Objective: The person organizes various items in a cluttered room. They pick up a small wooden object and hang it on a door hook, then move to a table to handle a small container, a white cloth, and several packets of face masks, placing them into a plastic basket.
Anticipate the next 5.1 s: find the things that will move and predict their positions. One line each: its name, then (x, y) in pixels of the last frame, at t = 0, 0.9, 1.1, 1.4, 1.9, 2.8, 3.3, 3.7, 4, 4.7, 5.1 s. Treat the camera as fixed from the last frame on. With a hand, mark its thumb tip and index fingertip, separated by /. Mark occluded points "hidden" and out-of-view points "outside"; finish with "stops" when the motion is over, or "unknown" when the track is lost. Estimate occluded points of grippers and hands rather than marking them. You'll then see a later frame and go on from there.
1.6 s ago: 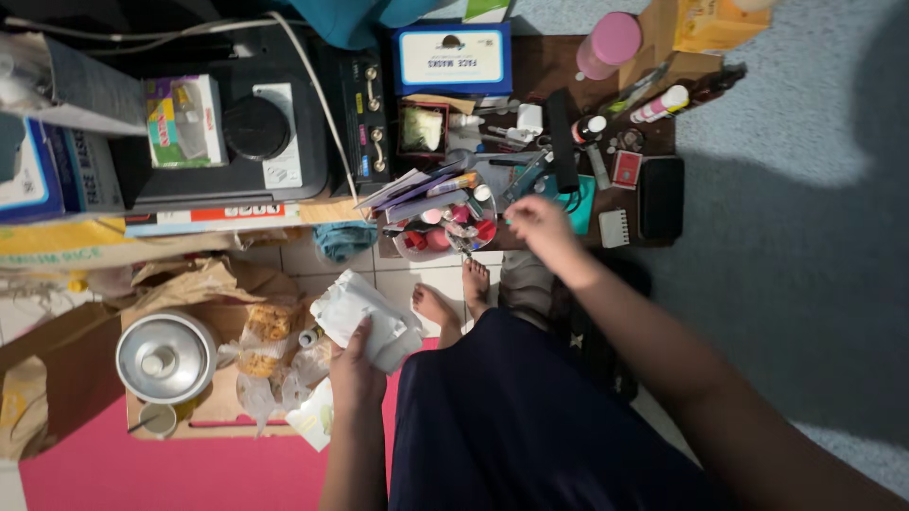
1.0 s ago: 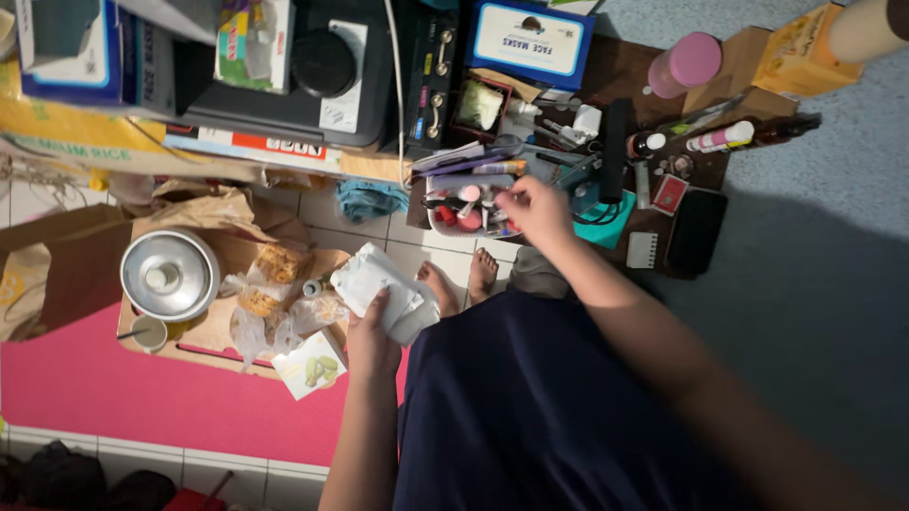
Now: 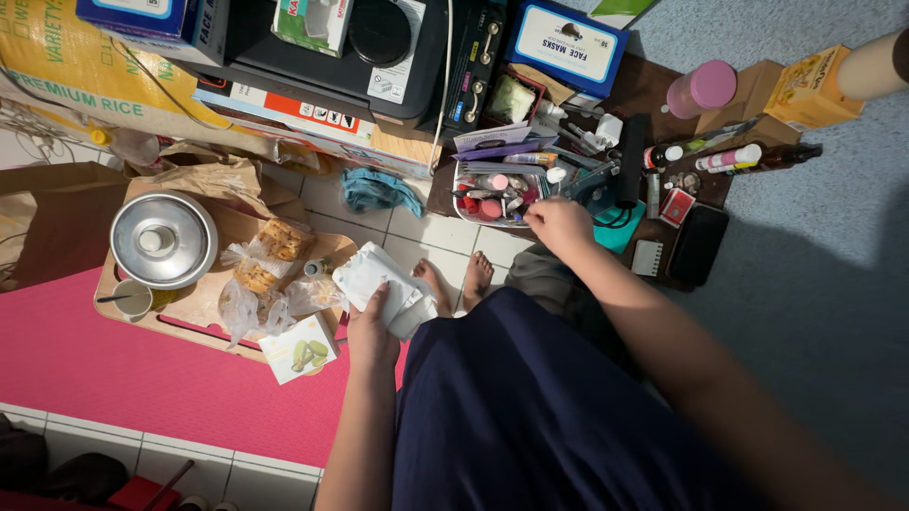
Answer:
bunch of white tissues: (384, 290) (389, 283) (385, 287) (388, 288) (375, 291) (380, 273) (363, 286) (377, 270) (383, 269) (385, 279) (387, 287)
small clear bottle with pink cap: (497, 183) (497, 183) (497, 183) (496, 177) (510, 180) (496, 185) (543, 196) (584, 238) (647, 235) (589, 225) (557, 218)
left hand: (382, 288)/(374, 275) (386, 281)/(379, 268) (384, 284)/(375, 270) (387, 288)/(375, 274) (375, 291)/(366, 276) (381, 271)/(371, 255) (363, 284)/(354, 267) (379, 270)/(374, 253) (382, 267)/(372, 250) (386, 276)/(375, 258) (388, 284)/(376, 268)
right hand: (525, 218)/(529, 215) (525, 221)/(528, 221) (521, 207)/(528, 208) (496, 192)/(496, 184) (526, 184)/(532, 165) (503, 188)/(503, 180) (573, 210)/(577, 195) (615, 235)/(619, 217) (678, 225)/(686, 215) (525, 227)/(537, 191) (542, 217)/(545, 206)

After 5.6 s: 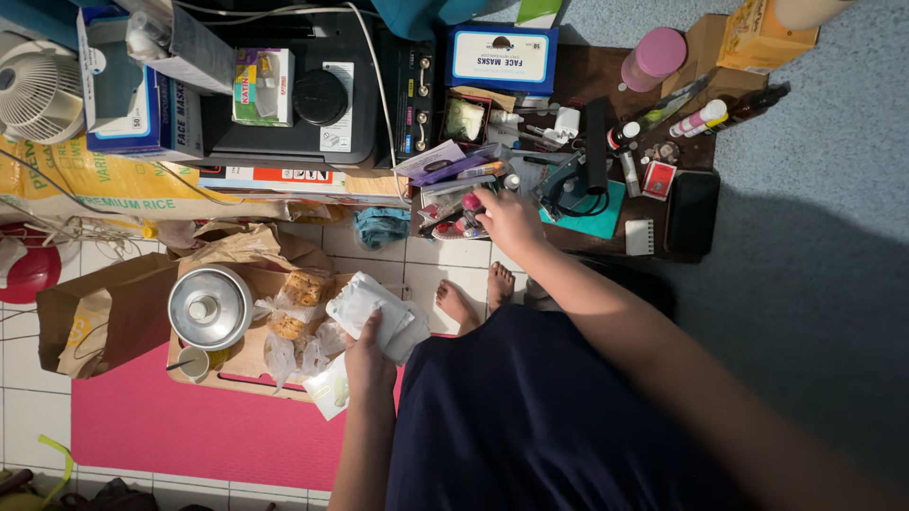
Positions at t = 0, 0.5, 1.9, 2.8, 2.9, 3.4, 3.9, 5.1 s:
bunch of white tissues: (378, 315) (373, 314) (373, 316) (365, 325) (366, 327) (373, 324) (388, 300) outside
small clear bottle with pink cap: hidden hidden hidden hidden hidden (587, 212) (587, 247) outside
small orange and white packet: (483, 169) (483, 169) (483, 169) (482, 173) (483, 170) (543, 159) (579, 123) hidden
left hand: (377, 315)/(365, 306) (373, 314)/(363, 305) (373, 315)/(364, 305) (363, 325)/(355, 312) (364, 327)/(355, 319) (371, 321)/(362, 307) (388, 312)/(378, 291) outside
right hand: (481, 217)/(475, 191) (503, 219)/(500, 199) (498, 214)/(504, 204) (499, 188)/(499, 185) (501, 177)/(508, 166) (562, 162)/(566, 167) (571, 206)/(575, 210) outside

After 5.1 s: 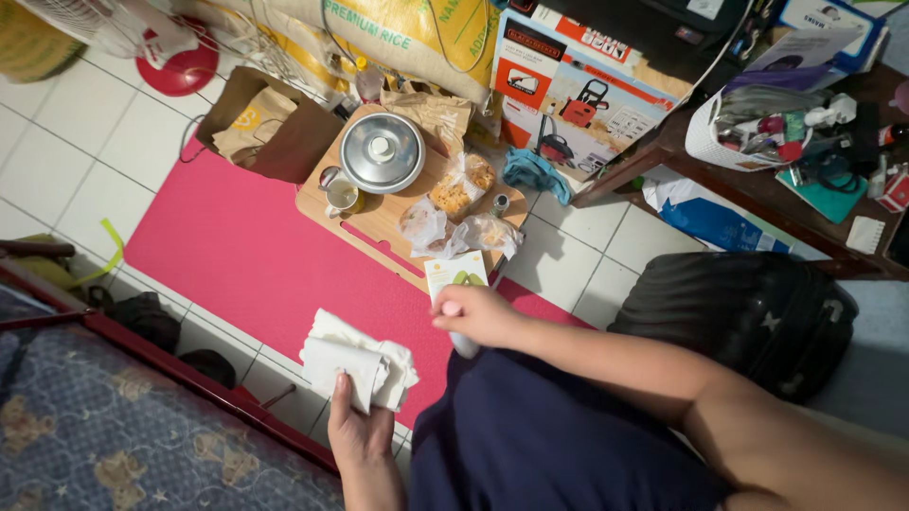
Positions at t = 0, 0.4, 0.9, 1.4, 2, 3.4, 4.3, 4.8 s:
bunch of white tissues: (357, 363) (219, 289) outside outside outside outside outside outside
small clear bottle with pink cap: (460, 332) (323, 265) (30, 106) outside outside outside hidden hidden
left hand: (341, 375)/(344, 352) (222, 309)/(235, 292) outside/(14, 253) outside outside outside outside outside
right hand: (436, 321)/(435, 310) (315, 257)/(319, 244) (27, 62)/(27, 42) outside outside outside outside outside

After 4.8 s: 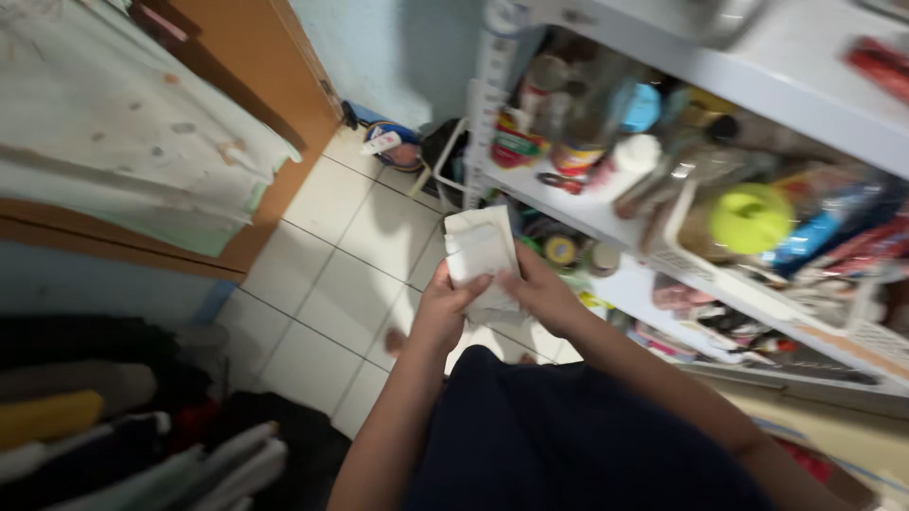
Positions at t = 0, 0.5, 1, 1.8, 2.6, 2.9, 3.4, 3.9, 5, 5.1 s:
bunch of white tissues: (483, 258) (339, 197) (457, 151) (449, 115) hidden hidden hidden hidden hidden hidden
left hand: (485, 276)/(475, 251) (362, 223)/(360, 215) (333, 172)/(325, 175) (368, 185)/(380, 176) (575, 418)/(575, 412) (658, 403)/(655, 399) outside outside outside outside
right hand: (500, 273)/(498, 239) (373, 228)/(379, 216) (465, 168)/(492, 168) (415, 222)/(407, 222) outside outside outside outside outside outside

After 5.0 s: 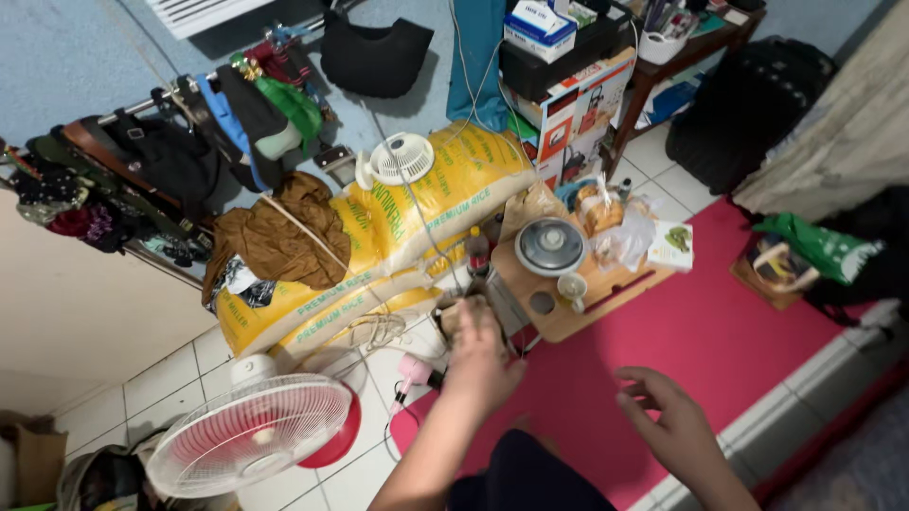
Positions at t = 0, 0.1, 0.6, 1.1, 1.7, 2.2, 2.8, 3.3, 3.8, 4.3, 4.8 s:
purple pamphlet with woman's photo: hidden hidden (651, 2) (651, 2) (651, 2) (651, 2) (651, 2) (651, 2) outside outside outside
left hand: (523, 367)/(485, 307) (523, 333)/(484, 283) (706, 172)/(668, 132) (776, 150)/(721, 128) (760, 78)/(715, 66) (719, 32)/(678, 28) (681, 22)/(661, 20) (663, 29)/(645, 23) (663, 33)/(652, 24) (663, 27)/(656, 24) (659, 24)/(656, 22)
right hand: (622, 400)/(620, 375) (636, 375)/(630, 349) (764, 210)/(757, 200) (868, 124)/(852, 128) (851, 48)/(836, 51) (788, 15)/(773, 20) outside (692, 14)/(684, 17) outside outside outside

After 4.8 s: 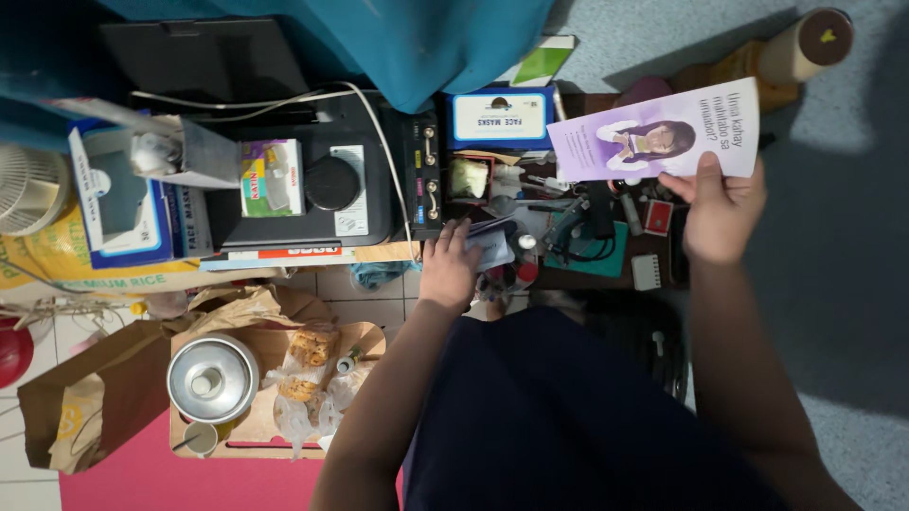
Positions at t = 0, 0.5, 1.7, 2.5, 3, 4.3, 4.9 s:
purple pamphlet with woman's photo: (653, 135) (441, 167) (356, 155) stops
stack of sheet mask packets: (490, 244) (489, 239) (491, 214) (510, 205) (508, 217) stops
left hand: (472, 264)/(476, 252) (471, 256)/(468, 254) (466, 200)/(450, 184) (472, 234)/(494, 219) (482, 254)/(475, 238) (458, 259)/(453, 262) (451, 244)/(461, 243)
right hand: (708, 157)/(712, 134) (507, 165)/(500, 147) (500, 225)/(495, 197) (536, 200)/(507, 203) (538, 214)/(507, 212) (548, 218)/(526, 203) (553, 221)/(533, 200)

